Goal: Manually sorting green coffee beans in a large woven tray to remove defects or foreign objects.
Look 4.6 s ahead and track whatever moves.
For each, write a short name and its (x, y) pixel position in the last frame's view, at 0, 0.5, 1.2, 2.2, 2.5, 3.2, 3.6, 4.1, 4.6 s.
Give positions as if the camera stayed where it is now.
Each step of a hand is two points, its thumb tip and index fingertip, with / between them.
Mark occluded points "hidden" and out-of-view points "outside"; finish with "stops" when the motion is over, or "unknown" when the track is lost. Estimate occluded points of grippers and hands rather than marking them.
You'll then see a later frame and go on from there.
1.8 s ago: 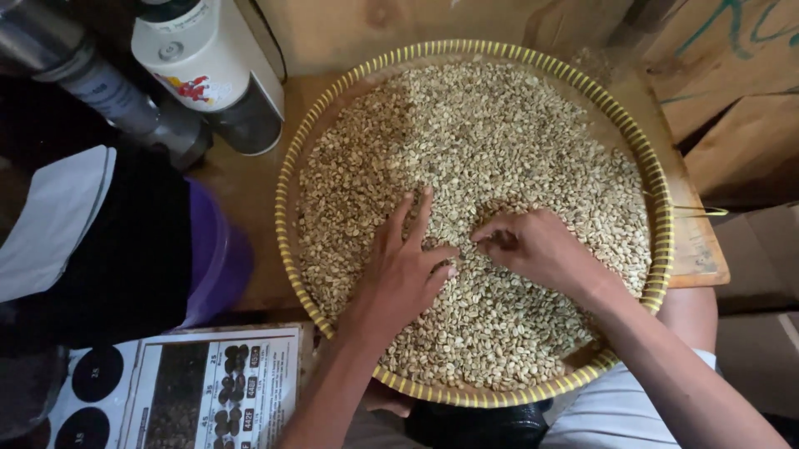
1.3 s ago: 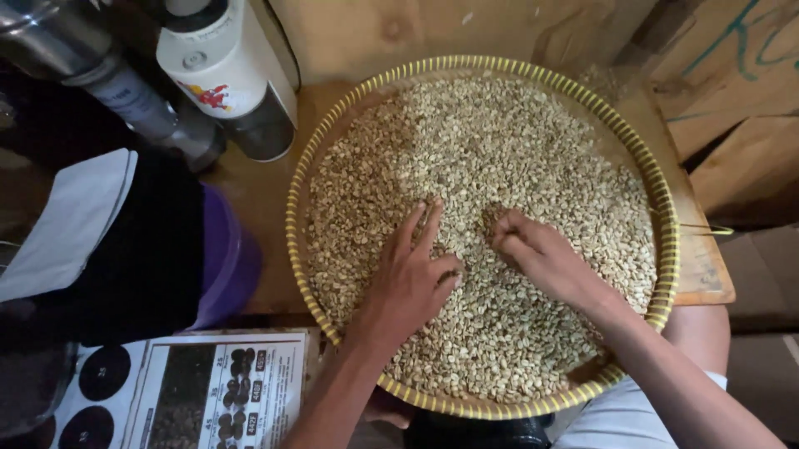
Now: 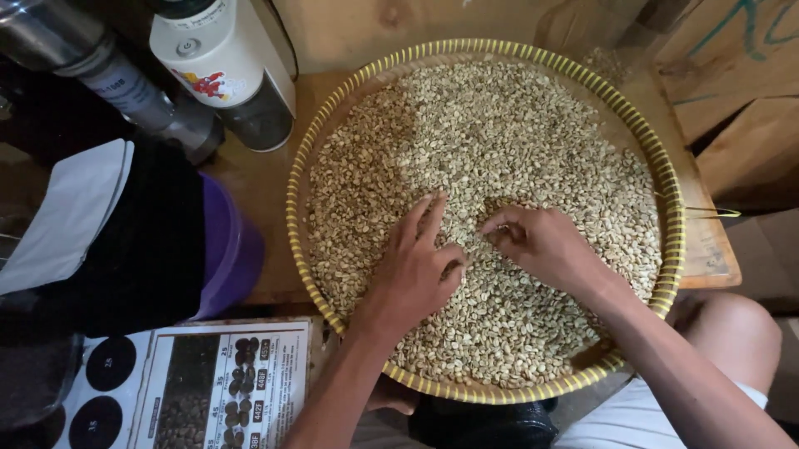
left hand: (455, 268)/(458, 260) (454, 268)/(455, 260) (439, 254)/(450, 249) (469, 278)/(473, 258) (454, 259)/(459, 243) (454, 268)/(457, 244) (457, 269)/(465, 245) (452, 258)/(461, 247) (464, 268)/(479, 256)
right hand: (501, 246)/(487, 231) (511, 227)/(509, 216) (513, 261)/(498, 243) (552, 207)/(544, 215) (563, 227)/(567, 251) (563, 272)/(528, 249) (615, 242)/(579, 224) (557, 288)/(548, 260) (552, 292)/(538, 279)

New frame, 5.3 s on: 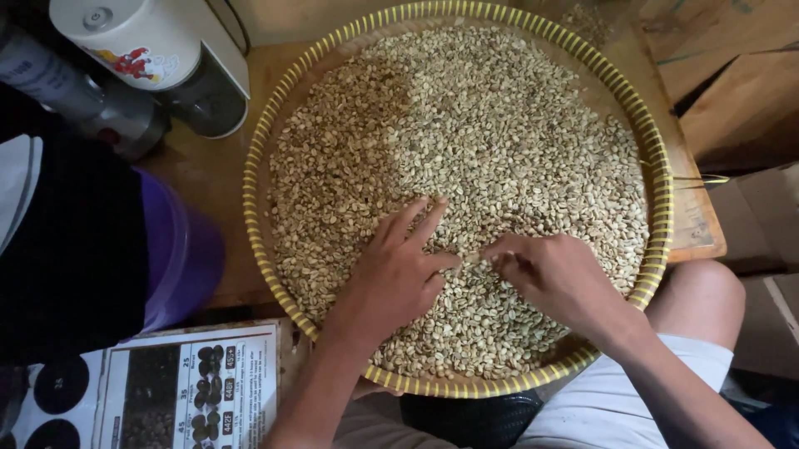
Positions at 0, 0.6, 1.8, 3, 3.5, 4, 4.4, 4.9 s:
left hand: (429, 269)/(452, 264) (426, 261)/(435, 261) (434, 267)/(451, 217) (414, 235)/(424, 209) (436, 272)/(436, 264) (431, 265)/(436, 263) stops
right hand: (506, 267)/(490, 261) (483, 262)/(469, 259) (503, 320)/(506, 303) (519, 283)/(501, 250) (508, 298)/(488, 295) (486, 292)/(470, 283) (476, 287)/(459, 273) (466, 285)/(470, 284)

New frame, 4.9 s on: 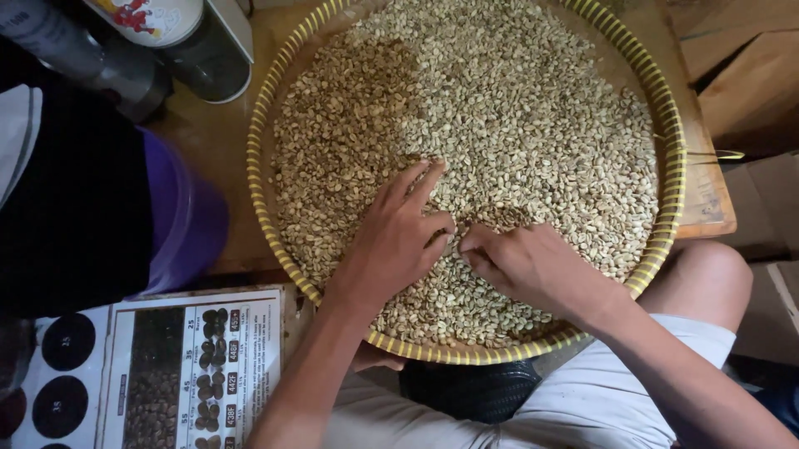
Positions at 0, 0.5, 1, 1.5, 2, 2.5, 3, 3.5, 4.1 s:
left hand: (443, 237)/(446, 231) (455, 246)/(436, 216) (459, 268)/(438, 223) (458, 255)/(436, 218) (434, 218)/(427, 210) (442, 227)/(430, 213) (443, 230)/(447, 226) (436, 231)/(456, 224) (446, 242)/(466, 217)
right hand: (475, 259)/(479, 258) (512, 250)/(513, 273) (492, 276)/(480, 261) (493, 265)/(486, 249) (504, 263)/(485, 255) (505, 257)/(485, 247) (511, 250)/(494, 244) (533, 240)/(510, 225) (538, 299)/(506, 260)

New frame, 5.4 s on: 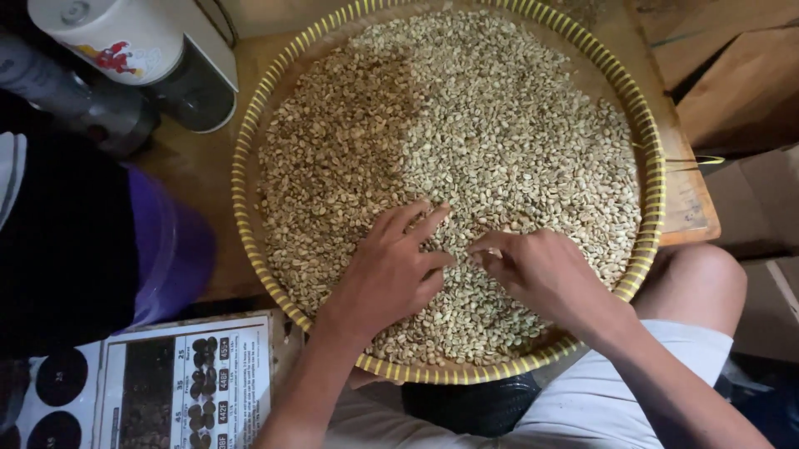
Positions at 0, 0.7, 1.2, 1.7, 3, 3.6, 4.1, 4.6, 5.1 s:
left hand: (439, 263)/(448, 260) (437, 265)/(445, 262) (437, 260)/(447, 256) (441, 260)/(451, 250) (434, 269)/(452, 246) (442, 266)/(453, 239) (427, 253)/(439, 219) (411, 248)/(424, 210) (434, 261)/(437, 222)
right hand: (490, 264)/(478, 257) (471, 272)/(470, 260) (563, 201)/(544, 208) (612, 170)/(615, 154) outside outside (512, 206)/(511, 137) (444, 384)/(422, 303) (540, 294)/(540, 255)

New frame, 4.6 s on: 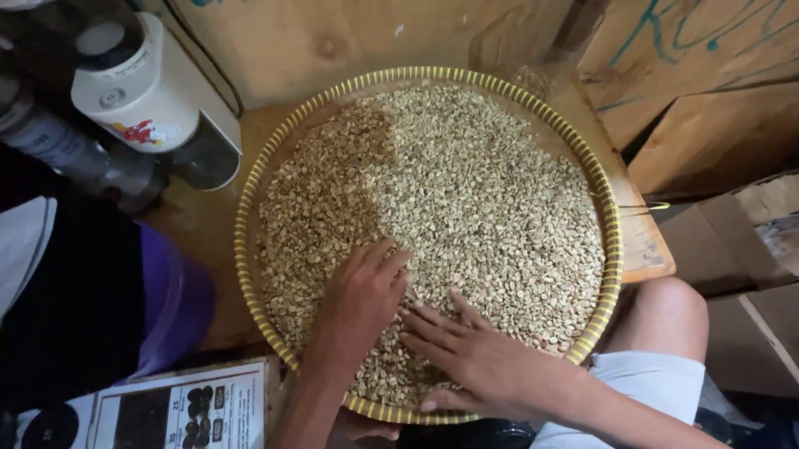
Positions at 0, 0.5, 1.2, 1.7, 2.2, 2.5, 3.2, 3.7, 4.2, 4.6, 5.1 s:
left hand: (396, 287)/(407, 253) (416, 297)/(418, 263) (414, 285)/(416, 257) (415, 290)/(416, 256) (418, 295)/(426, 272) (406, 285)/(416, 268) (421, 297)/(416, 270) (412, 292)/(422, 265) (398, 275)/(409, 272) (400, 271)/(411, 268) (389, 277)/(405, 270)
right hand: (424, 407)/(404, 335) (510, 325)/(508, 290) (490, 300)/(469, 280) (474, 322)/(449, 321) (517, 266)/(493, 256) (537, 252)/(524, 239) (450, 391)/(425, 323) (516, 294)/(504, 265) (523, 280)/(516, 270) (534, 273)/(519, 261) (536, 268)/(531, 251)

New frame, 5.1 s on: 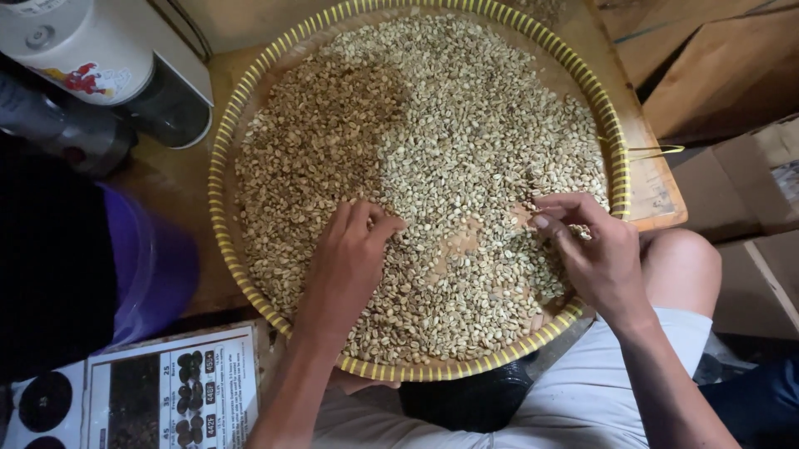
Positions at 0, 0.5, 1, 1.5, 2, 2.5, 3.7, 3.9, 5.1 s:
left hand: (378, 237)/(396, 229) (379, 237)/(399, 229) (393, 238)/(399, 224) (392, 240)/(401, 220) (416, 256)/(411, 228) (404, 261)/(402, 235) (406, 250)/(398, 228) (392, 245)/(397, 231) (381, 238)/(401, 229)
right hand: (539, 223)/(534, 205) (551, 212)/(544, 198) (525, 271)/(528, 262) (530, 278)/(518, 259) (516, 288)/(498, 262) (461, 320)/(444, 278) (489, 256)/(471, 236) (482, 285)/(466, 242) (486, 253)/(456, 237)

